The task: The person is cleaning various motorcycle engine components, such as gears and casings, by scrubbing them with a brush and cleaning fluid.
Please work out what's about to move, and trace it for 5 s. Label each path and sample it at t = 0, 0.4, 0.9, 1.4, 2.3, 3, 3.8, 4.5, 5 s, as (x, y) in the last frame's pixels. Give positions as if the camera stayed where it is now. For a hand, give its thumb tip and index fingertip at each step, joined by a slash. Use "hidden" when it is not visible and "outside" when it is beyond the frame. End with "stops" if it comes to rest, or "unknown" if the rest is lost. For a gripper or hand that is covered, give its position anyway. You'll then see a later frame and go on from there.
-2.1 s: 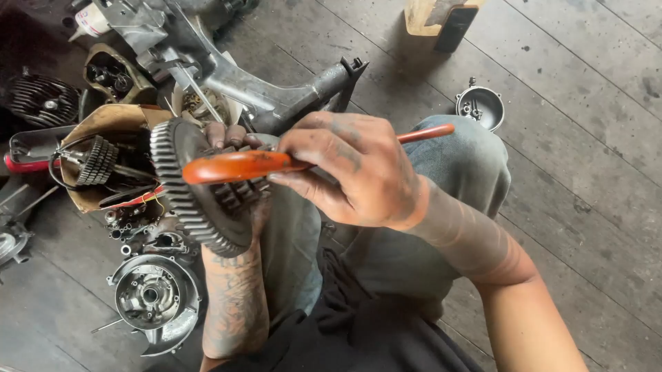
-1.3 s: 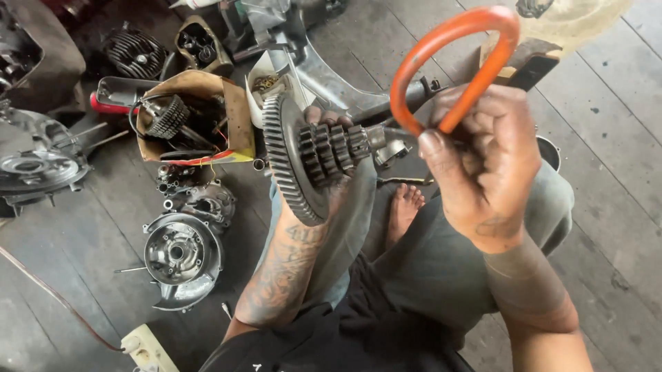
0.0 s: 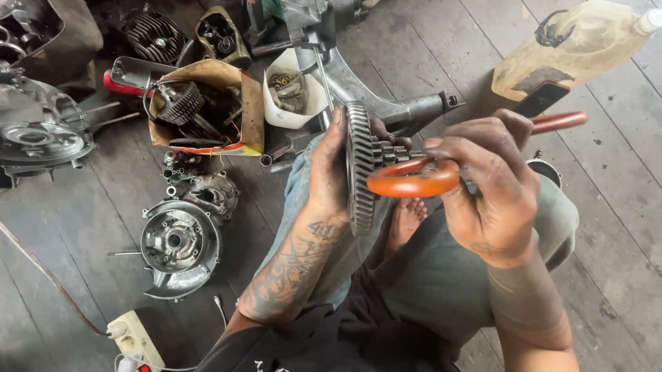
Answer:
steel cluster gear: (366, 163) (368, 161) (372, 160) (374, 151) (360, 136) (356, 131) (364, 135) stops
orange-handled scissors: (455, 165) (453, 179) (458, 168) (524, 132) (469, 139) (420, 135) (433, 127) (437, 136) (426, 142)
left hand: (333, 113)/(377, 131) (334, 116)/(372, 123) (336, 114)/(384, 130) (329, 111)/(376, 110) (333, 125)/(323, 139) (346, 125)/(335, 132) (361, 123)/(355, 132) (354, 126)/(353, 91) (355, 126)/(360, 93)
right hand: (430, 161)/(432, 147) (424, 168)/(433, 160) (424, 166)/(441, 151) (553, 130)/(607, 111) (445, 141)/(461, 117) (406, 131)/(408, 114) (400, 118)/(403, 112) (423, 135)/(427, 116) (415, 132)/(414, 118)

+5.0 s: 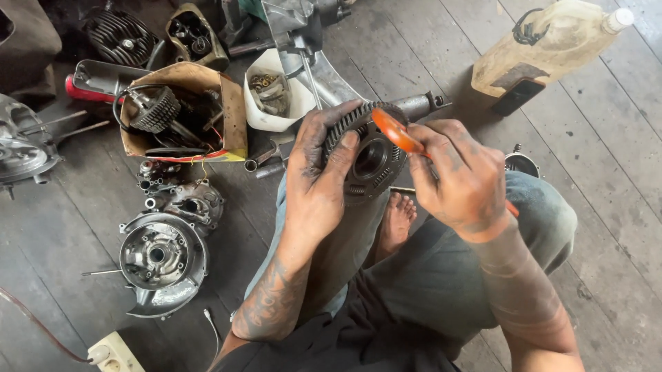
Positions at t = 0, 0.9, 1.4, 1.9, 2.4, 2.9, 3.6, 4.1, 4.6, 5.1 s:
steel cluster gear: (368, 153) (372, 150) (374, 150) (374, 149) (376, 152) (375, 155) (390, 154) (394, 161) (395, 149) (393, 149)
orange-handled scissors: (426, 155) (448, 140) (441, 150) (436, 153) (426, 155) (448, 146) (445, 151) (461, 151) (462, 145) (424, 165)
left hand: (355, 143)/(359, 107) (360, 141)/(365, 109) (362, 143)/(363, 110) (365, 147)/(363, 110) (367, 148)/(365, 110) (361, 141)/(378, 106) (371, 150)/(398, 114) (388, 162)/(405, 109) (402, 175)/(405, 101) (408, 167)/(414, 143)
right hand: (414, 145)/(414, 132) (408, 149)/(414, 124) (423, 150)/(431, 135) (421, 147)/(427, 140) (416, 147)/(411, 129) (415, 147)/(425, 126) (420, 147)/(416, 125) (435, 151)/(445, 140) (439, 147)/(445, 132) (423, 163)/(443, 139)

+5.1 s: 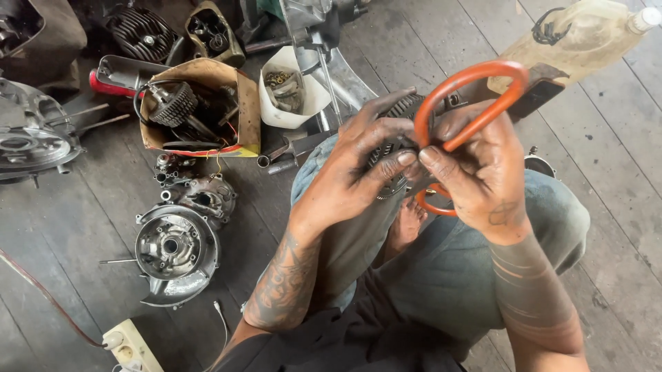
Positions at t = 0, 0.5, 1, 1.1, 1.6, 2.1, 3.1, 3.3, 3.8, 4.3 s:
orange-handled scissors: (429, 160) (425, 162) (424, 166) (419, 167) (416, 161) (423, 157) (446, 136) (473, 139) (481, 134) (488, 135)
left hand: (413, 162)/(420, 138) (410, 149)/(410, 140) (406, 155)/(409, 142) (403, 151)/(406, 141) (397, 145)/(400, 132) (397, 148)/(401, 134) (400, 147)/(404, 133) (409, 170)/(406, 126) (402, 177)/(405, 98) (404, 183)/(414, 109)
right hand: (428, 158)/(449, 134) (425, 156)/(455, 134) (439, 162)/(455, 137) (431, 170)/(446, 131) (414, 190)/(415, 149) (420, 180)/(426, 123) (434, 133)/(453, 122) (454, 127)/(478, 110) (467, 116)/(483, 108) (470, 116)/(490, 110)

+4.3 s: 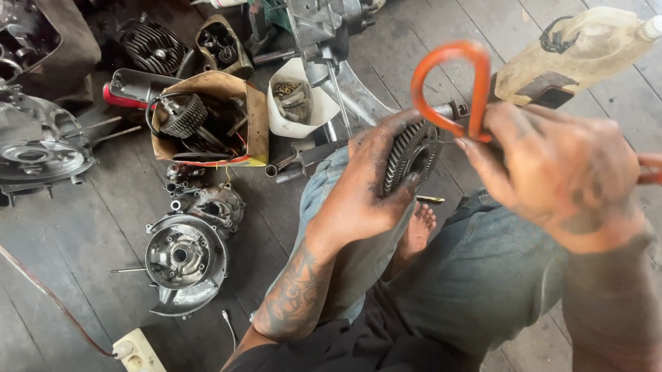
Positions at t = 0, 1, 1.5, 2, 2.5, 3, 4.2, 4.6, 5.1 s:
orange-handled scissors: (491, 144) (486, 138) (505, 137) (490, 159) (491, 163) (492, 171) (481, 175) (480, 182) (491, 222)
left hand: (409, 190)/(418, 118) (412, 186)/(418, 123) (409, 185)/(422, 110) (415, 183)/(418, 106) (424, 177)/(424, 105) (398, 167)/(419, 101) (398, 154)/(430, 123) (400, 166)/(420, 102) (402, 166)/(418, 103)
right hand: (474, 125)/(493, 119) (471, 122)/(485, 115) (495, 117)/(518, 125) (474, 132)/(479, 133) (473, 155)/(476, 147) (466, 152)/(478, 154) (463, 146)/(473, 149) (459, 177)/(457, 174) (465, 201)/(482, 208)

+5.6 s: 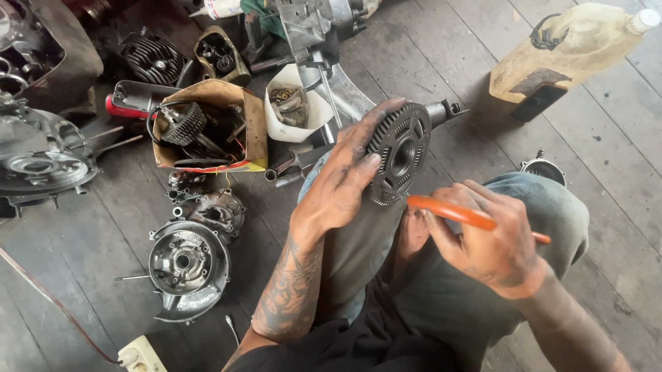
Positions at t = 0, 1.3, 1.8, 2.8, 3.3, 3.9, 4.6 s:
orange-handled scissors: (471, 218) (467, 202) (462, 205) (466, 210) (459, 203) (455, 199) (479, 178)
right hand: (430, 206)/(437, 203) (435, 199)/(437, 193) (444, 200)/(451, 199) (440, 205)/(431, 195) (436, 199)/(445, 196) (447, 204)/(447, 186) (480, 168)/(482, 155)

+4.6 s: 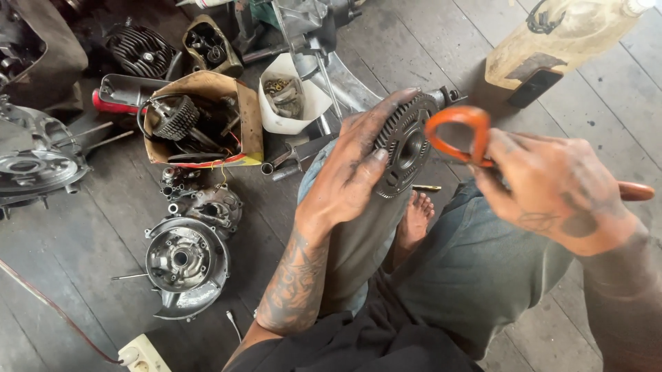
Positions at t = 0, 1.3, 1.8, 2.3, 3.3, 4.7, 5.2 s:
orange-handled scissors: (488, 163) (476, 174) (471, 162) (487, 155) (485, 141) (494, 136) (492, 137)
right hand: (489, 153)/(492, 140) (464, 179)/(466, 158) (464, 172)/(464, 142) (482, 157)/(486, 136) (480, 132)/(491, 133) (487, 123)/(493, 114) (488, 130)/(500, 128)

